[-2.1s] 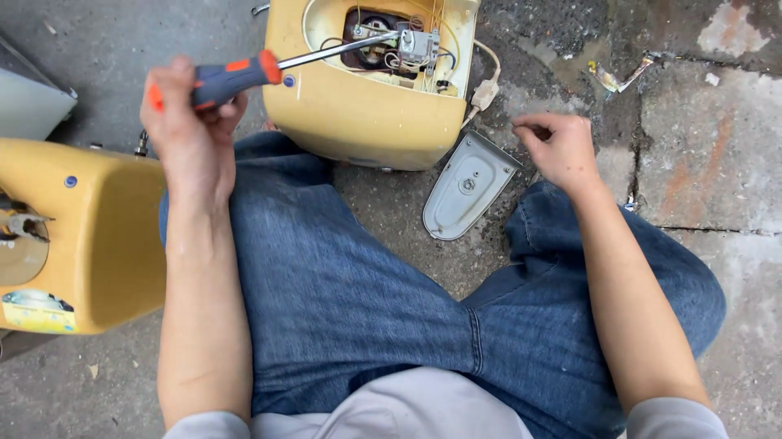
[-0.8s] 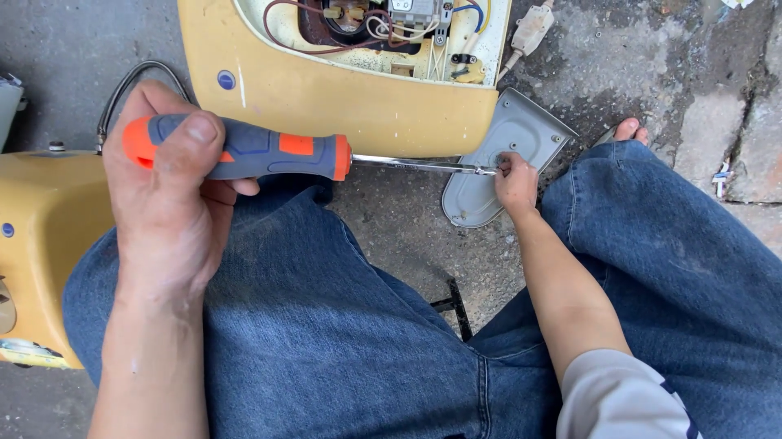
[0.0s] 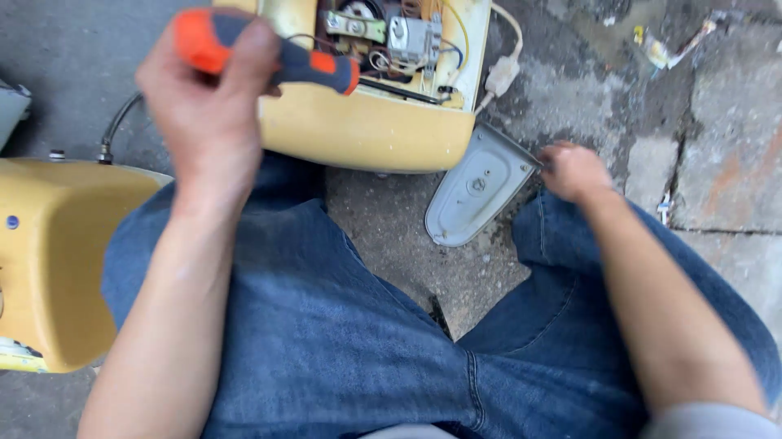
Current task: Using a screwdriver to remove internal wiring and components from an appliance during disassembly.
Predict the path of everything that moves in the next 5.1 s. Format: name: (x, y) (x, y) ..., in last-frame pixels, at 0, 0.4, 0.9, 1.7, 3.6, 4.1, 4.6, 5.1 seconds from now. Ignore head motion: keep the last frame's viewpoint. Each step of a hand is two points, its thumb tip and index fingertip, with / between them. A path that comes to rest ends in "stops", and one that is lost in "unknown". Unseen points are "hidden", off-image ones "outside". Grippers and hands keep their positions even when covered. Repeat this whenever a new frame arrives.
orange and gray screwdriver: (312, 66) (419, 9) (443, 2) (474, 59) (494, 52) (496, 39) (481, 33) (486, 31)
left hand: (263, 39)/(252, 40) (461, 6)/(410, 12) (482, 14)/(433, 15) (507, 61)/(467, 45) unknown
right hand: (549, 173)/(543, 160) (585, 85)/(578, 74) (527, 89)/(514, 81) (500, 51)/(543, 10) (511, 50)/(509, 20) (510, 39)/(513, 27) outside outside

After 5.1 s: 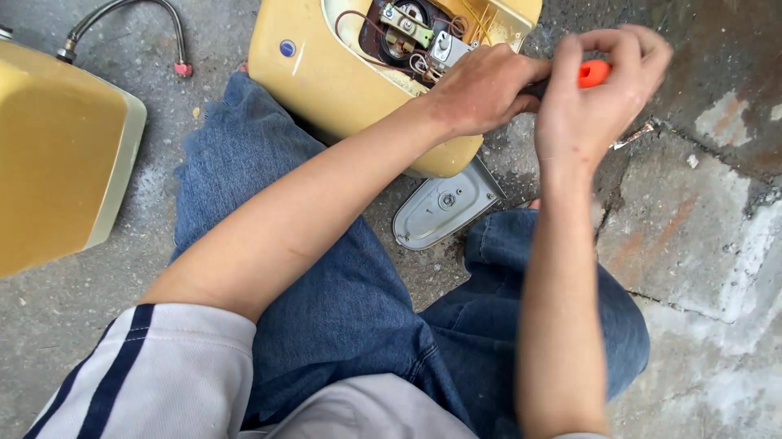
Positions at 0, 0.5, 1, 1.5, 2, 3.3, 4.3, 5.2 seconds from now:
orange and gray screwdriver: (565, 80) (547, 93) (531, 110) (543, 97) (539, 101) (552, 96) (579, 109) (564, 123)
left hand: (530, 103)/(545, 89) (526, 106)/(521, 100) (507, 124)/(502, 99) (531, 123)/(535, 114) (523, 119)/(522, 113) (523, 121)/(530, 108) (522, 135)/(523, 137) (548, 147)/(542, 135)
right hand: (571, 45)/(577, 53) (585, 40)/(590, 85) (571, 72)/(577, 114) (625, 53)/(585, 65) (605, 44)/(581, 82) (565, 59)/(556, 82) (560, 111)/(550, 122) (580, 97)/(591, 136)

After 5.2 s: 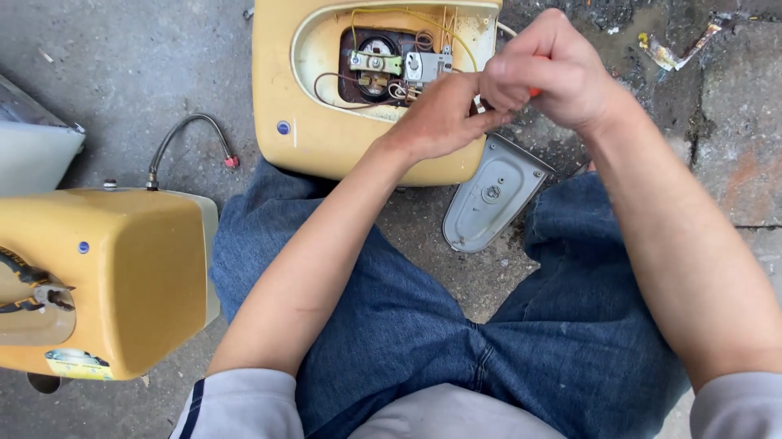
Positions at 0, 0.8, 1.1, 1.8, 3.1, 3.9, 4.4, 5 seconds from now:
orange and gray screwdriver: (507, 95) (505, 85) (489, 89) (501, 86) (501, 96) (486, 97) (516, 62) (509, 66)
left hand: (508, 120)/(501, 110) (504, 109)/(500, 95) (499, 119)/(490, 118) (501, 111)/(499, 90) (486, 120)/(512, 84) (480, 123)/(501, 88) (510, 96)/(507, 70) (503, 96)/(499, 71)
right hand: (498, 71)/(529, 102) (512, 17)/(514, 75) (489, 30)/(479, 72) (537, 17)/(529, 71) (524, 119)/(504, 79) (488, 113)/(463, 91) (497, 51)/(533, 37) (477, 56)/(514, 32)

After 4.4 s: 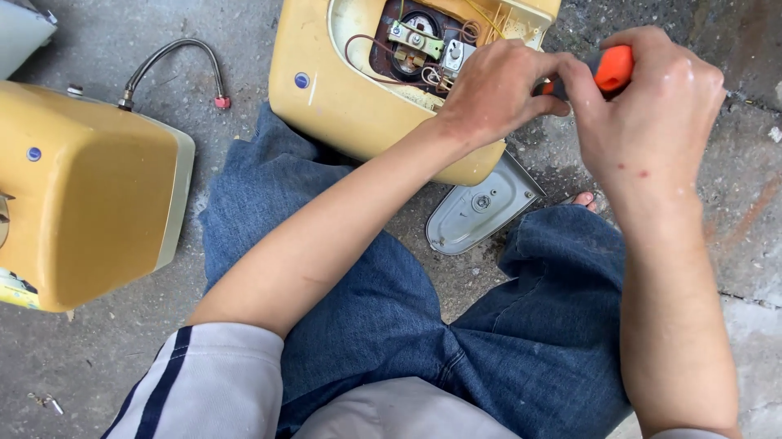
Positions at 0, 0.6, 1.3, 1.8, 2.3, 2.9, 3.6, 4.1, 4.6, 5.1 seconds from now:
orange and gray screwdriver: (586, 77) (579, 79) (571, 74) (568, 73) (574, 78) (550, 80) (558, 80) (543, 60) (544, 58) (526, 40)
left hand: (563, 110)/(571, 83) (557, 108)/(563, 81) (551, 109)/(560, 76) (550, 102)/(555, 78) (550, 103)/(545, 77) (538, 105)/(563, 56) (546, 109)/(562, 67) (564, 88)/(551, 34) (554, 78)/(551, 35) (576, 50)/(531, 22)
right hand: (574, 60)/(617, 56) (556, 59)/(602, 45) (577, 63)/(604, 54) (557, 74)/(604, 43) (557, 76)/(598, 47) (555, 97)/(574, 41) (571, 106)/(583, 40) (499, 130)/(507, 121) (504, 124)/(506, 106) (517, 117)/(515, 110)

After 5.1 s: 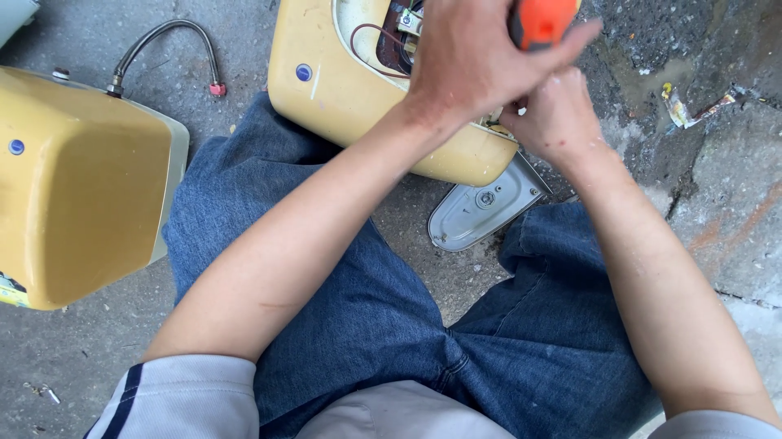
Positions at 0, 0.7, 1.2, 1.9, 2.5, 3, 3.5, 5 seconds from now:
orange and gray screwdriver: (538, 24) (478, 46) (511, 82) (517, 63) outside outside outside outside
small dark screw with clip: hidden (529, 155) (481, 207) (468, 207) stops
white power cord with colored wires: hidden (514, 87) (514, 87) (514, 87) (514, 87) (508, 104) (502, 102) (510, 94)
left hand: (594, 37)/(544, 3) (522, 14)/(487, 40) (366, 85)/(358, 96) (508, 47)/(483, 65) outside outside outside outside/(502, 1)
right hand: (523, 108)/(521, 100) (523, 148)/(525, 131) (470, 218)/(474, 210) (471, 214)/(475, 202) (561, 143)/(560, 124) (517, 113)/(506, 114) (514, 127)/(515, 94) (507, 115)/(505, 94)

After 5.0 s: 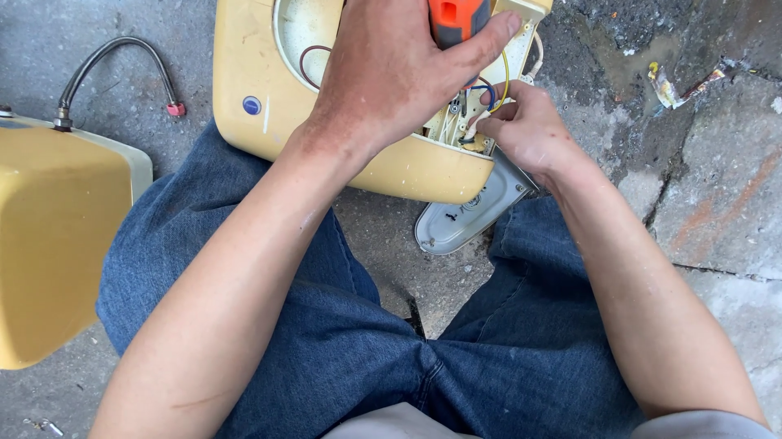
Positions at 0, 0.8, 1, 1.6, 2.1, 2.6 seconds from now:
orange and gray screwdriver: (459, 27) (423, 19) (412, 13) (398, 18) (498, 11) (492, 1)
white power cord with colored wires: (480, 119) (485, 124) (485, 123) (497, 133) (477, 112) (477, 112)
left hand: (512, 24)/(458, 40) outside/(440, 25) outside/(418, 19) (444, 16)/(398, 8) (551, 21)/outside (540, 3)/outside
right hand: (484, 129)/(481, 107) (492, 103)/(498, 107) (494, 103)/(498, 110) (504, 111)/(507, 114) (512, 100)/(519, 89) (589, 57)/(582, 57)

